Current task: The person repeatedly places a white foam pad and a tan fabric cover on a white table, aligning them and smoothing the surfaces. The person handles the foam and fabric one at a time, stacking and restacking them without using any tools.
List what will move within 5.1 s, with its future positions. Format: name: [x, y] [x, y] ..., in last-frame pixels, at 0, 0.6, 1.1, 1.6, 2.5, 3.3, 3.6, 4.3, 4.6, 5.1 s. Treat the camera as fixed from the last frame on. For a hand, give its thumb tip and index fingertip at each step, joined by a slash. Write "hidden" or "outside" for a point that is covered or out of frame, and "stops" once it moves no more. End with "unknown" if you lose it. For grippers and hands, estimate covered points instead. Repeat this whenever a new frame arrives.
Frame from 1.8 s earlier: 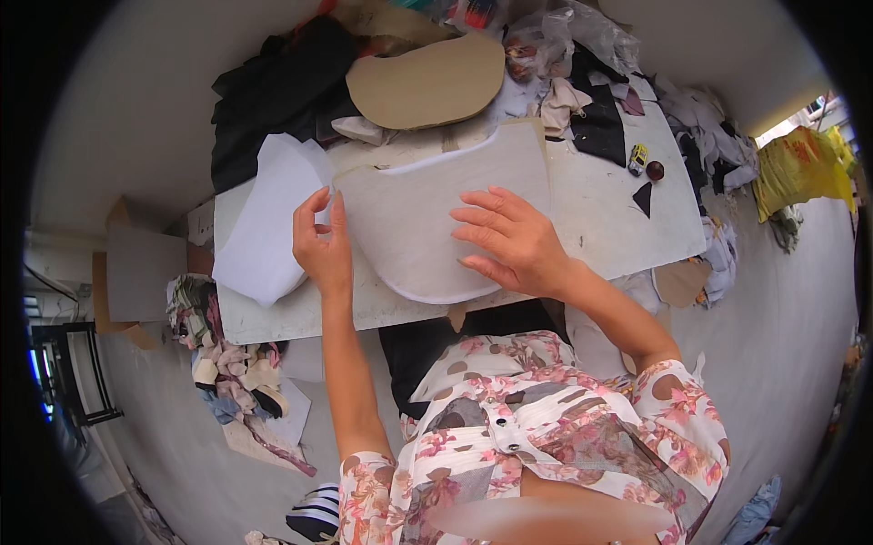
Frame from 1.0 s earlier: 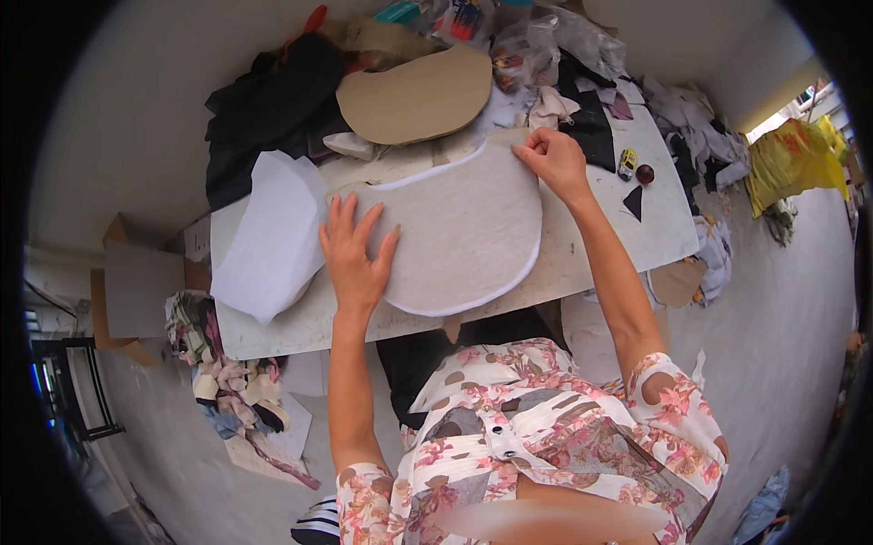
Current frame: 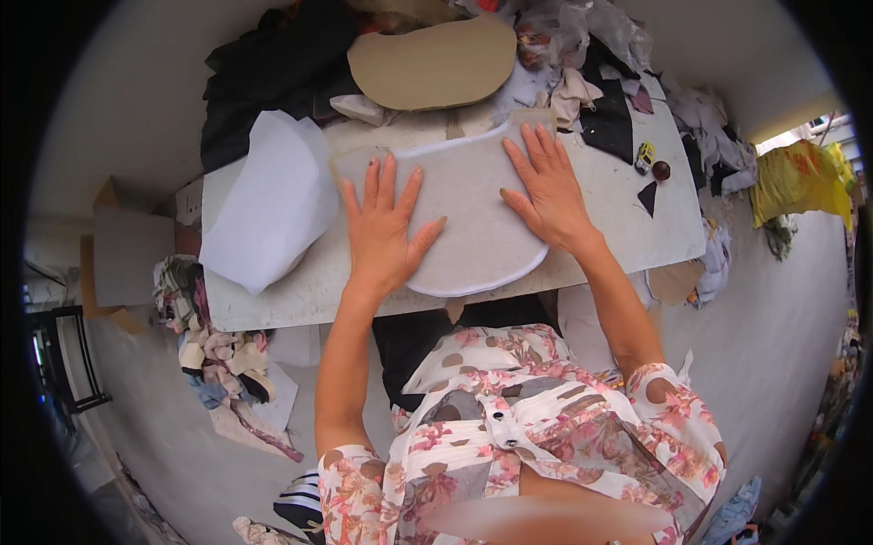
tan curved fabric piece: [434, 68] [450, 63] [420, 83] [392, 81] [465, 218] [456, 211] [448, 208] stops
white translucent curved sheet: [269, 204] [269, 204] [269, 204] [269, 204] [269, 204] [269, 204] [269, 204] [269, 204] [260, 206] [273, 227]
left hand: [439, 224]/[419, 173] [343, 183]/[335, 163] [365, 59]/[379, 69] [311, 57]/[303, 49] [304, 184]/[319, 168] [348, 167]/[335, 168] [405, 193]/[381, 152] [318, 244]/[313, 230] [239, 295]/[247, 289] [241, 268]/[253, 271]
right hand: [502, 194]/[509, 145] [393, 82]/[397, 77] [408, 99]/[394, 91] [491, 53]/[480, 39] [602, 121]/[578, 118] [533, 131]/[549, 128] [499, 168]/[504, 114] [301, 203]/[304, 188] [286, 261]/[278, 247] [315, 290]/[316, 289]

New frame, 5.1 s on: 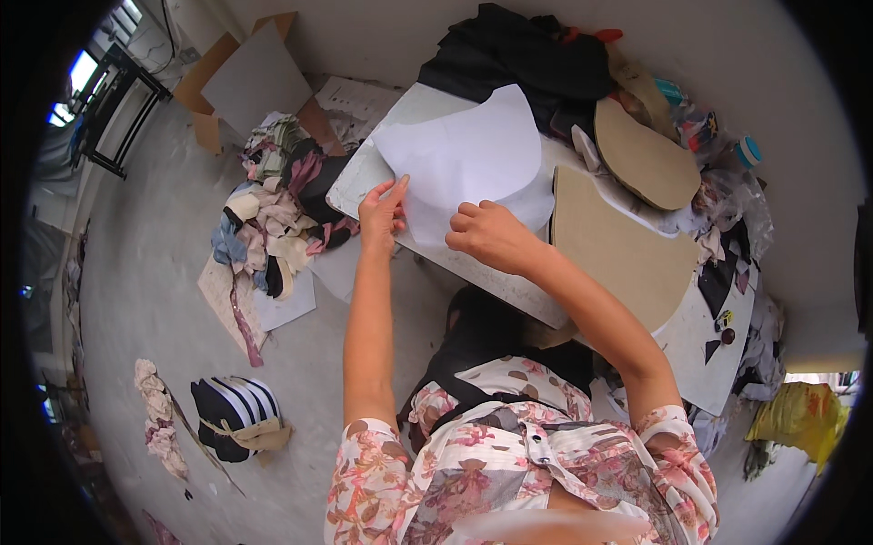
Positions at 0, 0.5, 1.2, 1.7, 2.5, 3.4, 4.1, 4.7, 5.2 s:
white translucent curved sheet: [461, 170] [448, 239] [564, 261] [633, 299] [603, 270] stops
tan curved fabric piece: [645, 161] [645, 161] [645, 161] [645, 161] [645, 161] [645, 161] [646, 167] [643, 178] [686, 184]
left hand: [402, 176]/[400, 187] [416, 214]/[425, 181] [413, 220]/[406, 218] [559, 213]/[552, 208] [549, 185]/[538, 189] [587, 253]/[591, 212] [584, 148]/[576, 146] [643, 138]/[637, 127] [593, 92]/[599, 91]
right hand: [464, 243]/[467, 244] [447, 202]/[417, 179] [655, 276]/[664, 259] [704, 308]/[718, 319] [677, 260]/[691, 252] [636, 266]/[657, 237] [605, 148]/[609, 148] [642, 158]/[639, 134] [756, 205]/[747, 187]

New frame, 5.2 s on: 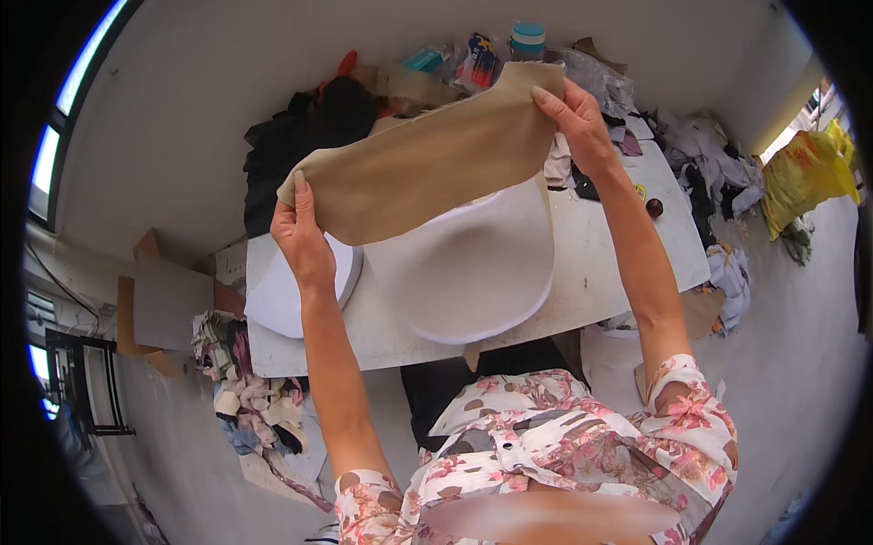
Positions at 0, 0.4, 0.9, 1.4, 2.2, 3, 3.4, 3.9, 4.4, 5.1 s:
tan curved fabric piece: [430, 166] [463, 263] [463, 273] [468, 272] [454, 265] stops
white translucent curved sheet: [280, 293] [280, 293] [280, 293] [280, 293] [280, 293] [285, 284] [268, 301] [323, 237] [353, 352] [357, 391]
left hand: [299, 183]/[311, 169] [324, 249]/[336, 233] [366, 243]/[371, 245] [373, 244]/[366, 247] [425, 263]/[405, 229] [269, 332]/[268, 325] [298, 311]/[274, 308] [341, 320]/[361, 293] [344, 315]/[342, 300] [297, 377]/[298, 370]
right hand: [536, 93]/[519, 83] [581, 161]/[560, 153] [536, 189]/[533, 186] [530, 194]/[543, 191] [498, 230]/[498, 192] [313, 293]/[316, 292] [306, 239]/[315, 244] [428, 155]/[420, 151] [414, 367]/[384, 342] [491, 305]/[486, 292]

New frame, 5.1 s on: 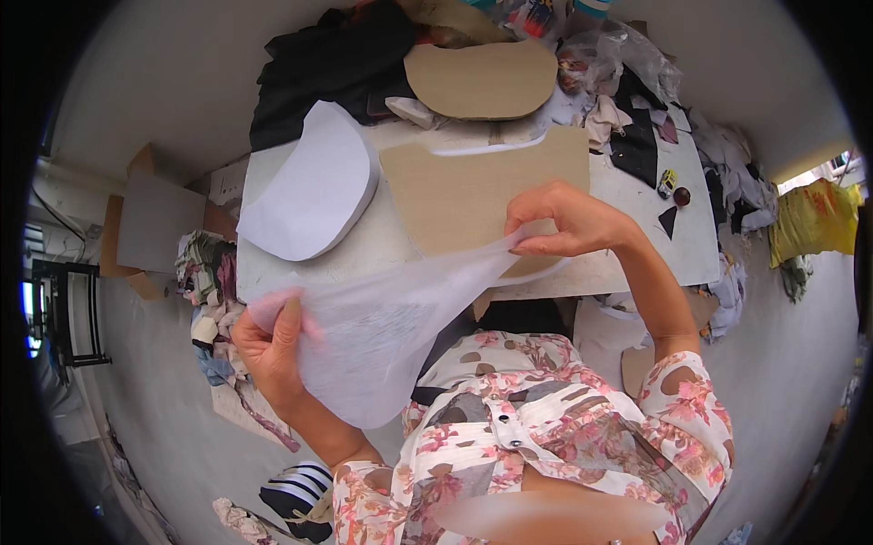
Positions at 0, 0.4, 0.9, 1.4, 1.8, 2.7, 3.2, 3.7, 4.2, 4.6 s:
white translucent curved sheet: [375, 327] [486, 257] [496, 213] stops
tan curved fabric piece: [482, 82] [482, 82] [482, 82] [482, 82] [482, 82] [482, 82] [492, 82] [471, 114] [444, 81] [487, 153]
left hand: [292, 303]/[293, 295] [339, 226]/[343, 224] [392, 171]/[390, 182] [389, 172]/[382, 183] [390, 169]/[382, 172] [451, 208]/[430, 159] [374, 118]/[381, 114] [423, 74]/[419, 73] [333, 65]/[336, 52] [314, 116]/[329, 101]
right hand: [521, 253]/[517, 238] [616, 209]/[610, 199] [583, 158]/[585, 164] [570, 156]/[579, 158] [574, 154]/[583, 155] [552, 183]/[559, 144] [449, 95]/[451, 94] [459, 99]/[444, 77] [548, 62]/[548, 60] [634, 78]/[611, 75]

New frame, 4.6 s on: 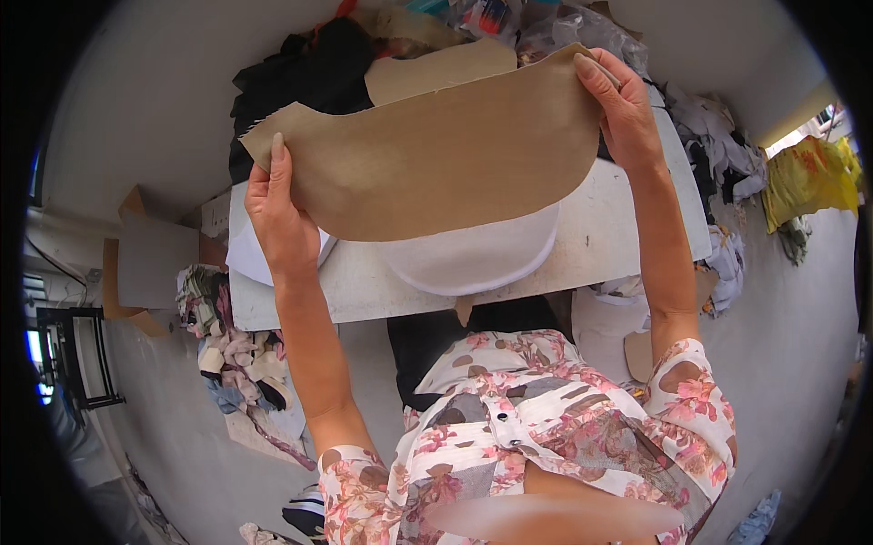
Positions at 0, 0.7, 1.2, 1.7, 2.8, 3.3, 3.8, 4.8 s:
tan curved fabric piece: [436, 163] [463, 222] stops
white translucent curved sheet: [248, 253] [248, 253] [248, 253] [248, 253] [264, 231] [245, 182] [237, 210] [320, 123]
left hand: [274, 151]/[286, 134] [361, 182]/[363, 188] [367, 182]/[360, 186] [429, 207]/[407, 167] [246, 283]/[243, 274] [280, 260]/[257, 256] [273, 207]/[297, 196] [256, 279]/[246, 281]
right hand: [582, 61]/[560, 61] [537, 128]/[543, 130] [529, 135]/[544, 124] [488, 186]/[495, 137] [299, 240]/[301, 239] [322, 112]/[323, 123] [327, 157]/[330, 156] [416, 32]/[391, 40]

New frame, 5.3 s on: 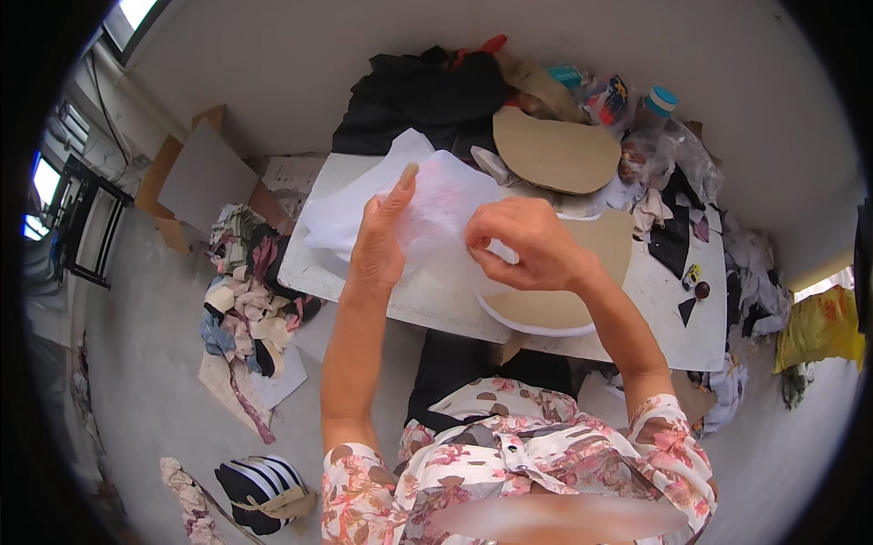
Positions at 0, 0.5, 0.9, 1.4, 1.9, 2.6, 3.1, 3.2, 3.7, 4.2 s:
white translucent curved sheet: [439, 218] [425, 270] [514, 281] [551, 274] [545, 271] [559, 270] [556, 272] stops
left hand: [407, 175]/[434, 181] [369, 238]/[368, 206] [371, 228]/[376, 219] [464, 212]/[463, 219] [462, 214]/[451, 214] [499, 246]/[497, 215] [505, 249]/[509, 218] [506, 248]/[509, 217] [518, 270]/[518, 226] [523, 261]/[519, 217]
right hand: [479, 249]/[478, 237] [498, 276]/[485, 247] [625, 291]/[623, 271] [624, 248]/[628, 226] [616, 245]/[626, 216] [630, 238]/[633, 237] [618, 236]/[627, 242] [618, 238]/[627, 244] [569, 257]/[583, 220] [535, 170]/[543, 164]

